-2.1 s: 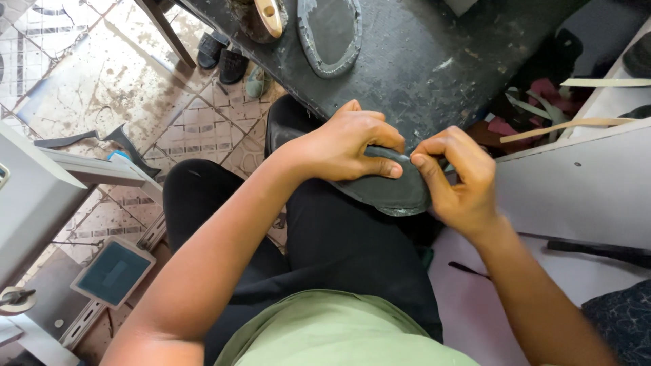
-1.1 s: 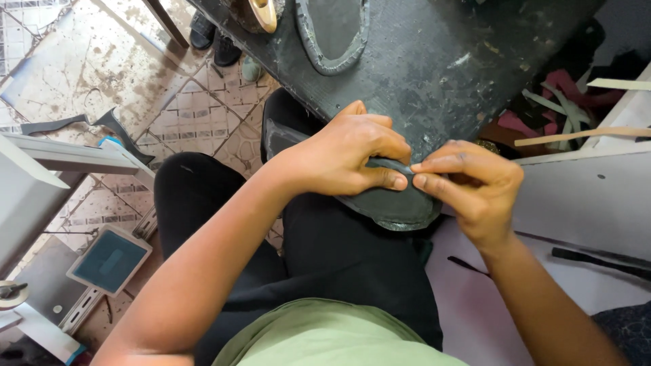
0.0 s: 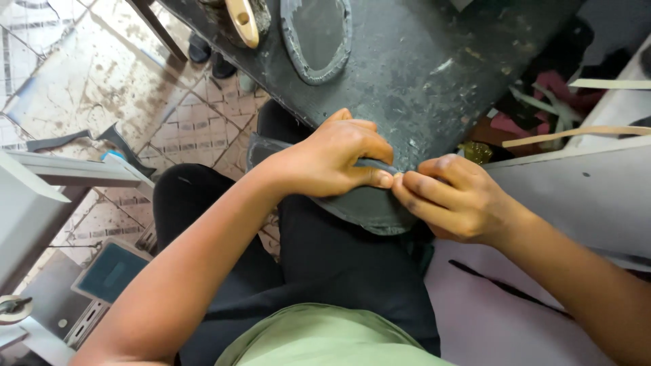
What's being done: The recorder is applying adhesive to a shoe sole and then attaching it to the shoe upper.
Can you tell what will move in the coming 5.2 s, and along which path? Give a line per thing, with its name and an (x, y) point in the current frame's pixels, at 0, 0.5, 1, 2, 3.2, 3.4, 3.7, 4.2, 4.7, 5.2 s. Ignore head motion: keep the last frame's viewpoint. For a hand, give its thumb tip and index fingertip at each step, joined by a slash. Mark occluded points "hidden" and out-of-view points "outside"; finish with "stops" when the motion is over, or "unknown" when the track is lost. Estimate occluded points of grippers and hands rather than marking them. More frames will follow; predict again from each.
left hand: (389, 189)/(384, 171) (396, 191)/(389, 162) (398, 193)/(393, 165) (393, 187)/(393, 170) (388, 199)/(391, 179) (389, 198)/(390, 178) (390, 201)/(388, 182) (389, 199)/(389, 182) (398, 188)/(394, 168) (397, 187)/(398, 162)
right hand: (414, 201)/(396, 186) (421, 158)/(419, 172) (404, 188)/(409, 180) (417, 190)/(412, 172) (409, 191)/(408, 176) (408, 189)/(410, 178) (404, 191)/(411, 184) (412, 202)/(403, 188) (389, 274)/(392, 243) (399, 207)/(403, 202)

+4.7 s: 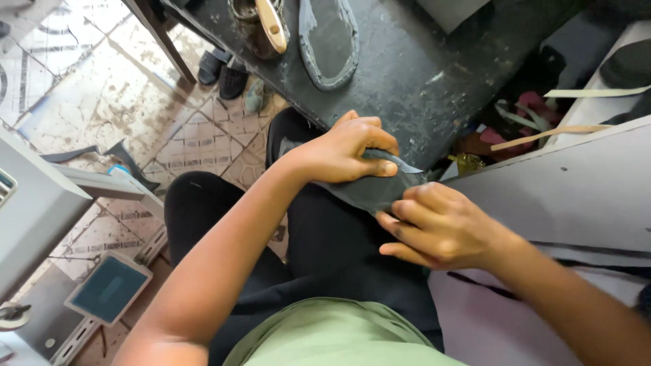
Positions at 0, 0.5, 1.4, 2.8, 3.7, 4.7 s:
left hand: (393, 176)/(390, 162) (393, 176)/(392, 157) (392, 171)/(392, 158) (387, 184)/(389, 167) stops
right hand: (387, 243)/(390, 214) (395, 185)/(398, 179) (408, 165)/(407, 152) (400, 181)/(399, 164) (405, 176)/(407, 168) (404, 178)/(400, 168)

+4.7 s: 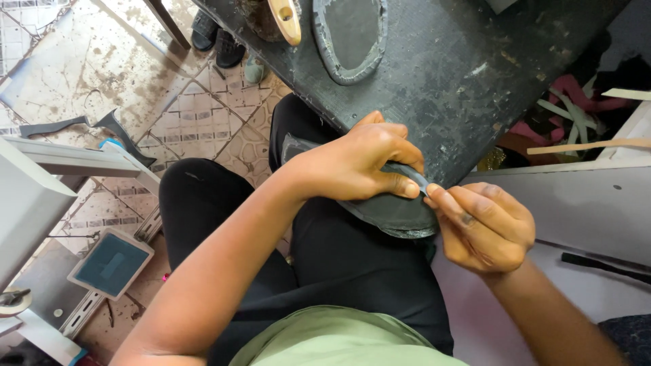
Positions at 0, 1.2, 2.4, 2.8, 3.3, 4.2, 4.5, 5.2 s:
dark grey shoe sole with folded edging: (376, 204) (374, 191) (378, 204) (378, 203) (375, 199) (376, 200) (373, 201) (374, 209)
left hand: (413, 198)/(415, 178) (417, 181)/(418, 155) (409, 184)/(418, 169) (415, 175)/(415, 164) (420, 157)/(409, 165) (422, 172)/(419, 159) (406, 190)/(419, 165) (416, 190)/(423, 167)
right hand: (437, 191)/(436, 183) (483, 175)/(482, 169) (431, 187)/(438, 166) (429, 189)/(435, 166) (425, 191)/(433, 167) (423, 190)/(433, 167) (428, 190)/(439, 163) (428, 181)/(437, 173)

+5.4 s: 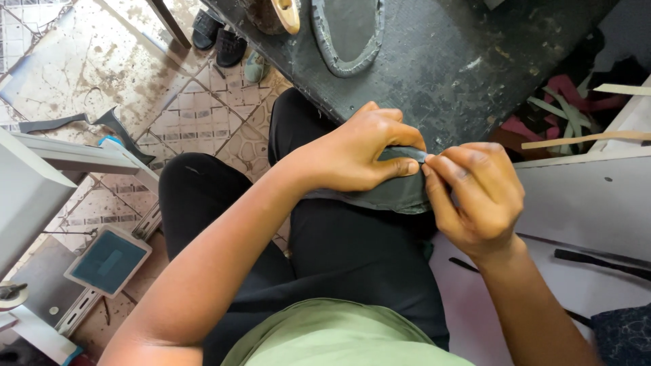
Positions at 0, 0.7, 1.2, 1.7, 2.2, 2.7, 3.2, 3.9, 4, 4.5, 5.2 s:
dark grey shoe sole with folded edging: (372, 193) (376, 190) (374, 185) (379, 193) (374, 192) (370, 184) (376, 193) (380, 215) (383, 231) (381, 239) (374, 244)
left hand: (416, 174)/(420, 154) (415, 169)/(421, 146) (420, 166)/(425, 149) (416, 168)/(418, 152) (416, 167)/(416, 155) (415, 151)/(415, 148) (416, 165)/(417, 153) (403, 201)/(402, 176) (400, 217)/(397, 192) (383, 220)/(367, 200) (372, 209)/(368, 198)
right hand: (429, 159)/(433, 153) (428, 191)/(427, 181) (441, 156)/(439, 160) (432, 156)/(436, 158) (432, 157)/(434, 159) (441, 157)/(439, 162) (436, 157)/(436, 162) (473, 160)/(451, 161) (515, 170)/(475, 160) (370, 280)/(380, 271) (434, 243)/(482, 212)

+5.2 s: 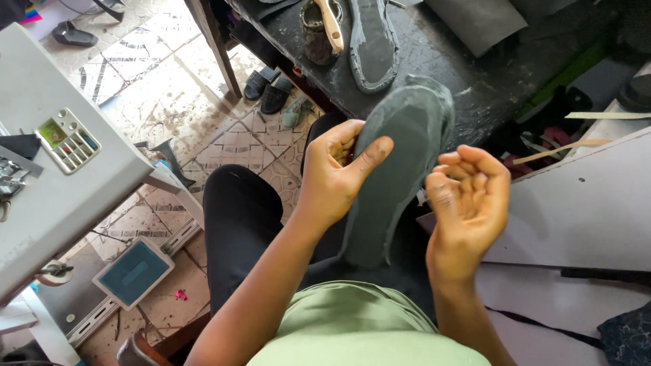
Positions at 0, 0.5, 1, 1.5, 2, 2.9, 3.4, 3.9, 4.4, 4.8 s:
dark grey shoe sole with folded edging: (389, 178) (389, 200) (378, 214) (376, 219) (370, 226) (366, 233) (366, 230) (366, 226) (367, 233) (361, 241)
left hand: (389, 145)/(386, 144) (395, 170)/(396, 155) (405, 186)/(405, 169) (402, 191)/(404, 171) (402, 199)/(402, 178) (400, 207)/(398, 189) (393, 207)/(391, 191) (392, 202)/(390, 181) (396, 213)/(395, 193) (394, 222)/(396, 200)
right hand: (433, 178)/(467, 153) (456, 143)/(454, 124) (435, 184)/(438, 171) (436, 177)/(437, 180) (436, 194)/(433, 175) (423, 192)/(422, 196) (425, 209)/(421, 185) (434, 194)/(432, 193) (429, 211)/(424, 190) (413, 218)/(416, 209)

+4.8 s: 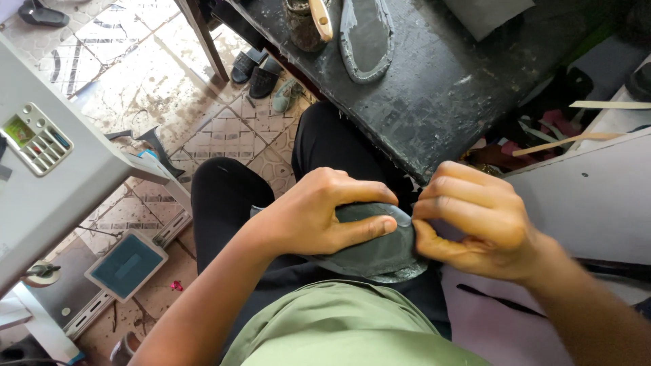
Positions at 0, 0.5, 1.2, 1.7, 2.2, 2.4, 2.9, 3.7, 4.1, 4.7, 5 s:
dark grey shoe sole with folded edging: (356, 251) (357, 242) (362, 240) (370, 247) (362, 238) (352, 221) (362, 217) (363, 235) (365, 245) (353, 254) (355, 251)
left hand: (391, 231)/(393, 205) (388, 217)/(388, 199) (391, 218)/(391, 198) (398, 220)/(391, 196) (391, 205)/(384, 193) (377, 183)/(370, 175) (387, 183)/(373, 170) (393, 213)/(377, 191) (392, 220)/(380, 195) (391, 235)/(379, 209) (389, 231)/(380, 208)
right hand: (411, 225)/(414, 218) (474, 172)/(464, 176) (419, 213)/(417, 203) (420, 207)/(425, 200) (419, 216)/(412, 202) (414, 246)/(396, 230) (422, 185)/(421, 160) (419, 175)/(405, 177) (413, 204)/(405, 189) (405, 203)/(404, 197) (415, 185)/(408, 196)

